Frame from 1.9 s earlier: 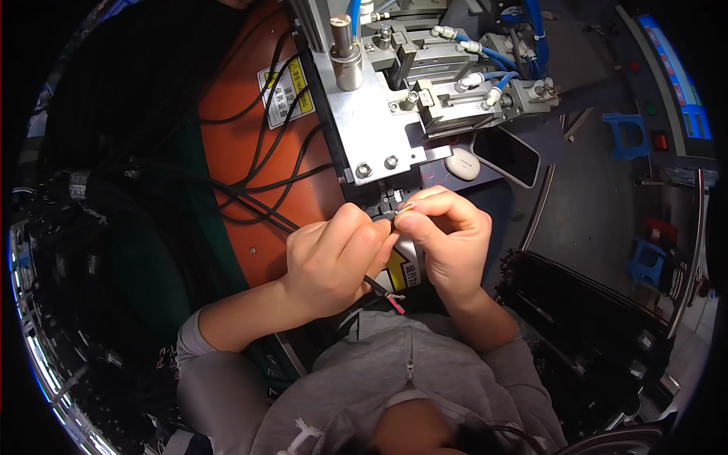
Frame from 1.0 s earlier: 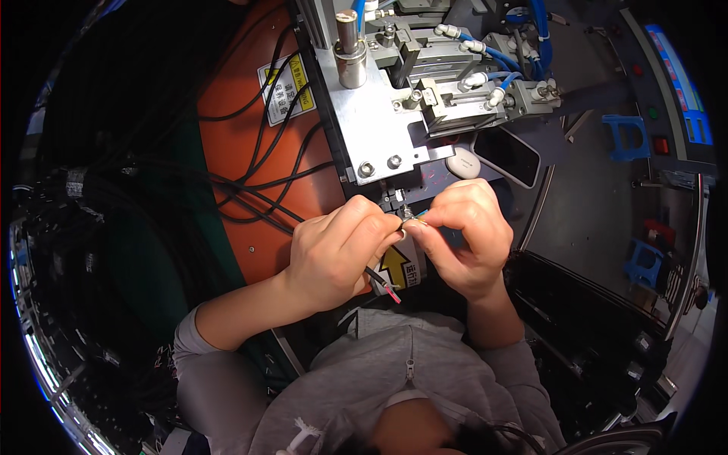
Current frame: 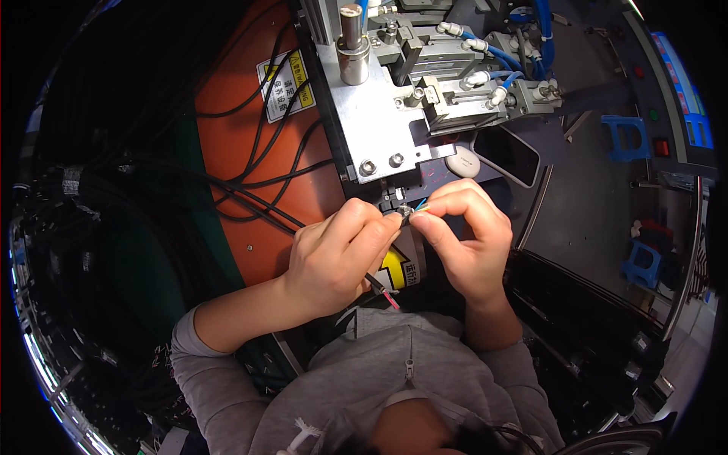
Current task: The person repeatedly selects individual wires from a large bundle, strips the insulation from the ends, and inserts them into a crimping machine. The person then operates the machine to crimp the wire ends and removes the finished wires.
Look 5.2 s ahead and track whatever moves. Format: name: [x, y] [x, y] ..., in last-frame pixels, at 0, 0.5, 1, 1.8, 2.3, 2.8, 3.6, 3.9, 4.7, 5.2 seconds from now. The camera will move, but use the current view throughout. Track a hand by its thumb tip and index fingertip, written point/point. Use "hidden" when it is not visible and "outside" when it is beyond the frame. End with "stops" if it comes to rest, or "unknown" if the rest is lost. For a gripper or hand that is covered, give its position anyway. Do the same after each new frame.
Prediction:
black cable with colored wire ends: [404, 218] [400, 202] [397, 197] [322, 147] hidden hidden hidden hidden hidden hidden
black cable with colored wire ends: [377, 284] [389, 271] [390, 264] [382, 255] [404, 226] [386, 212] [390, 218] [393, 221] [395, 216] [406, 204]
left hand: [388, 234]/[395, 216] [380, 222]/[401, 203] [378, 217]/[400, 197] [346, 225]/[355, 205] [390, 238]/[389, 223] [384, 227]/[380, 213] [377, 224]/[382, 212] [381, 226]/[386, 211] [381, 225]/[381, 214] [378, 227]/[397, 205]
right hand: [412, 217]/[427, 211] [413, 198]/[417, 193] [411, 191]/[416, 192] [412, 192]/[421, 181] [419, 236]/[412, 221] [389, 216]/[396, 211] [402, 214]/[403, 206] [405, 223]/[403, 212] [404, 212]/[410, 205] [416, 204]/[422, 198]

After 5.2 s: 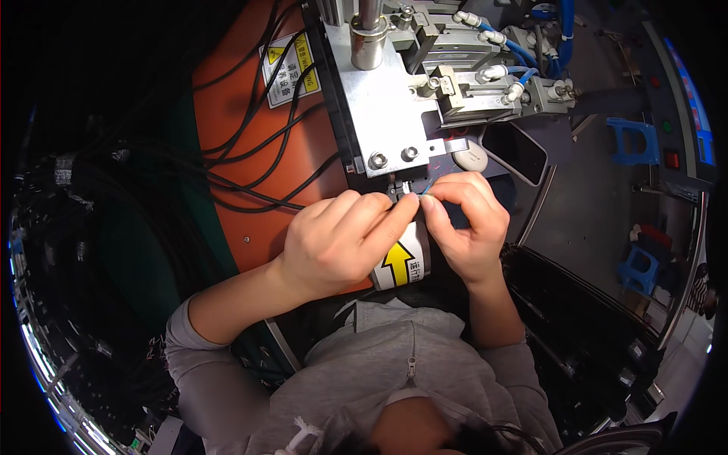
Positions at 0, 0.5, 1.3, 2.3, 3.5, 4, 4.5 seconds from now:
black cable with colored wire ends: [414, 198] [402, 192] [402, 186] [387, 186] hidden hidden hidden
bundle of black cables: hidden hidden hidden hidden [179, 205] [188, 208] [189, 216]
left hand: [383, 221]/[405, 199] [384, 214]/[402, 194] [381, 208]/[405, 189] [370, 211]/[383, 192] [146, 145]/[156, 165] [153, 168]/[148, 180] [124, 173]/[141, 174]
right hand: [424, 199]/[431, 193] [419, 190]/[424, 191] [414, 181]/[422, 179] [398, 207]/[404, 185] [159, 178]/[187, 165] [166, 161]/[174, 164] [158, 169]/[166, 161]

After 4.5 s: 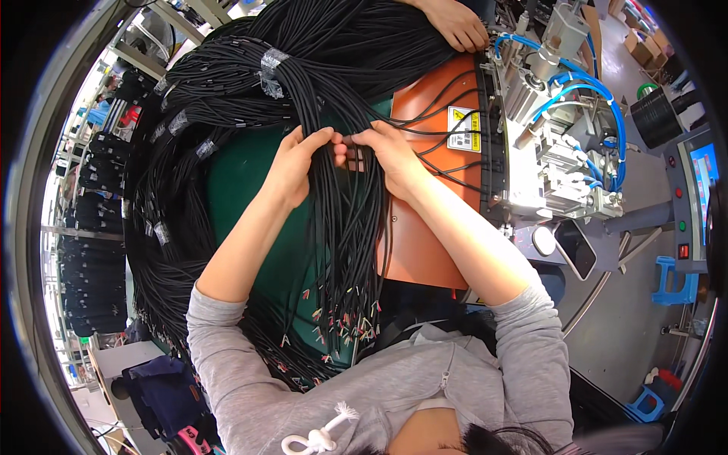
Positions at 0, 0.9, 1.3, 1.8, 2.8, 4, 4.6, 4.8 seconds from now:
bundle of black cables: [350, 182] [433, 181] [434, 185] [442, 195] [434, 206] [429, 210] [428, 215] [429, 208]
black cable with colored wire ends: hidden hidden hidden [509, 263] [504, 241] [509, 240] [507, 236] [503, 235]
left hand: [328, 118]/[334, 130] [371, 152]/[343, 99] [485, 247]/[514, 223] [502, 268]/[510, 252] [490, 243]/[495, 240] [485, 247]/[509, 239] [487, 248]/[500, 236] [484, 245]/[503, 234]
right hand: [349, 136]/[352, 136] [535, 228]/[480, 232] [529, 259]/[528, 236] [511, 273]/[522, 266] [510, 241]/[521, 237] [515, 241]/[518, 241] [513, 238]/[516, 240] [510, 238]/[508, 244]

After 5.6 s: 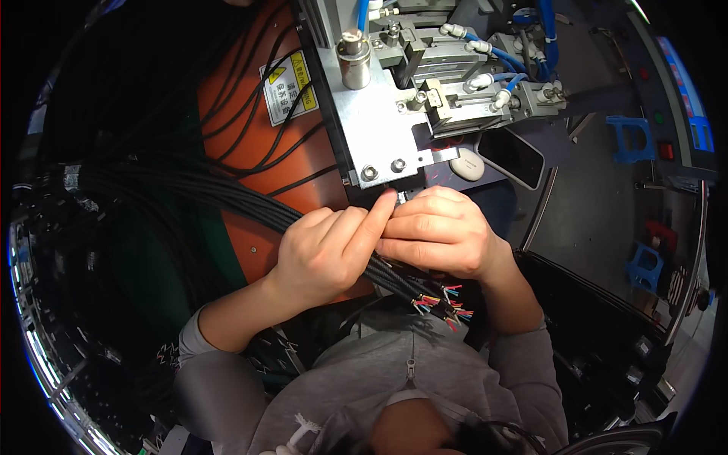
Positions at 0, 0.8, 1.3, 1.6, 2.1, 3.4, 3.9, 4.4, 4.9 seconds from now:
bundle of black cables: [275, 216] [277, 215] [279, 216] [284, 223] [289, 227] [277, 219] [270, 216] [269, 220] [273, 224]
black cable with colored wire ends: hidden [393, 211] [398, 208] [407, 211] [402, 200] [312, 177] hidden hidden hidden
black cable with colored wire ends: hidden hidden hidden hidden hidden hidden [421, 227] [397, 234] [390, 218]
left hand: [362, 239]/[380, 200] [378, 224]/[377, 215] [380, 232]/[387, 208] [379, 238]/[403, 218] [385, 222]/[402, 201] [353, 216]/[352, 222] [392, 245]/[398, 220] [387, 246]/[379, 226] [376, 238]/[381, 220]
right hand: [398, 255]/[385, 241] [395, 211]/[407, 200] [407, 213]/[418, 207] [421, 211]/[421, 202] [414, 199]/[422, 203] [416, 214]/[420, 201] [429, 239]/[439, 225] [395, 238]/[409, 207] [397, 218]/[414, 213]

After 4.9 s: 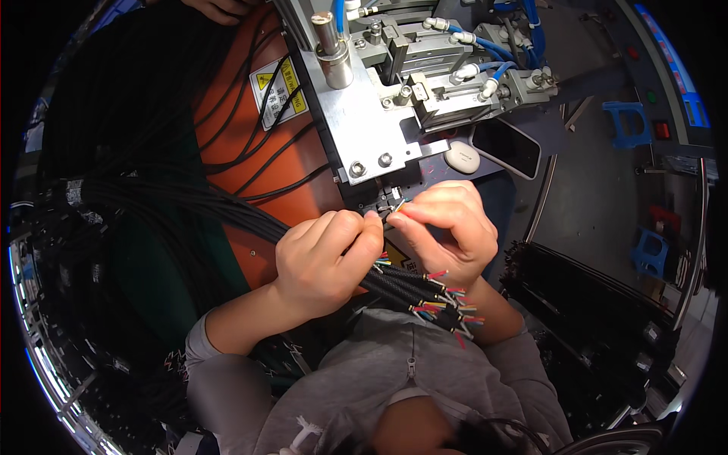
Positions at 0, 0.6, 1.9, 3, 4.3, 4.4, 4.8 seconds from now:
bundle of black cables: [268, 226] [278, 229] [270, 221] [267, 222] [283, 230] [283, 231] [281, 221]
black cable with colored wire ends: [384, 214] [397, 194] [314, 181] hidden hidden hidden hidden
black cable with colored wire ends: hidden hidden hidden [391, 226] [394, 194] stops
left hand: [371, 235]/[375, 217] [370, 225]/[393, 200] [363, 223]/[361, 211] [383, 235]/[376, 217] [373, 227]/[395, 196] [373, 226]/[394, 197] [370, 224]/[382, 199]
right hand: [391, 214]/[407, 208] [410, 192]/[413, 188] [415, 245]/[409, 231] [388, 232]/[391, 216] [407, 193]/[414, 194] [409, 195]/[416, 196] [406, 188]/[407, 191]

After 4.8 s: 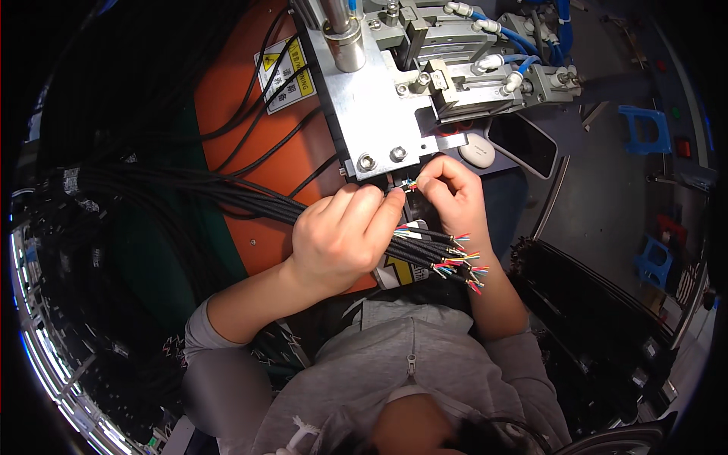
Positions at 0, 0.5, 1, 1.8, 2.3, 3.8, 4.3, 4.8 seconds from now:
bundle of black cables: [284, 210] [278, 209] [275, 214] [274, 213] [280, 218] [274, 208] [265, 199] [271, 203]
black cable with colored wire ends: [404, 188] [401, 186] [324, 166] hidden hidden hidden hidden hidden
black cable with colored wire ends: hidden hidden [432, 198] [400, 204] [415, 197] [327, 193] hidden hidden
left hand: [378, 217]/[393, 192] [371, 223]/[385, 197] [413, 249]/[416, 212] [382, 227]/[388, 212] [381, 230]/[407, 203] [358, 214]/[363, 196] [384, 238]/[406, 222] [387, 229]/[395, 211]
right hand: [417, 180]/[418, 184] [415, 182]/[421, 181] [436, 210]/[450, 200] [414, 196]/[428, 194] [429, 199]/[431, 195] [415, 190]/[421, 181] [426, 239]/[428, 225] [414, 238]/[437, 217]

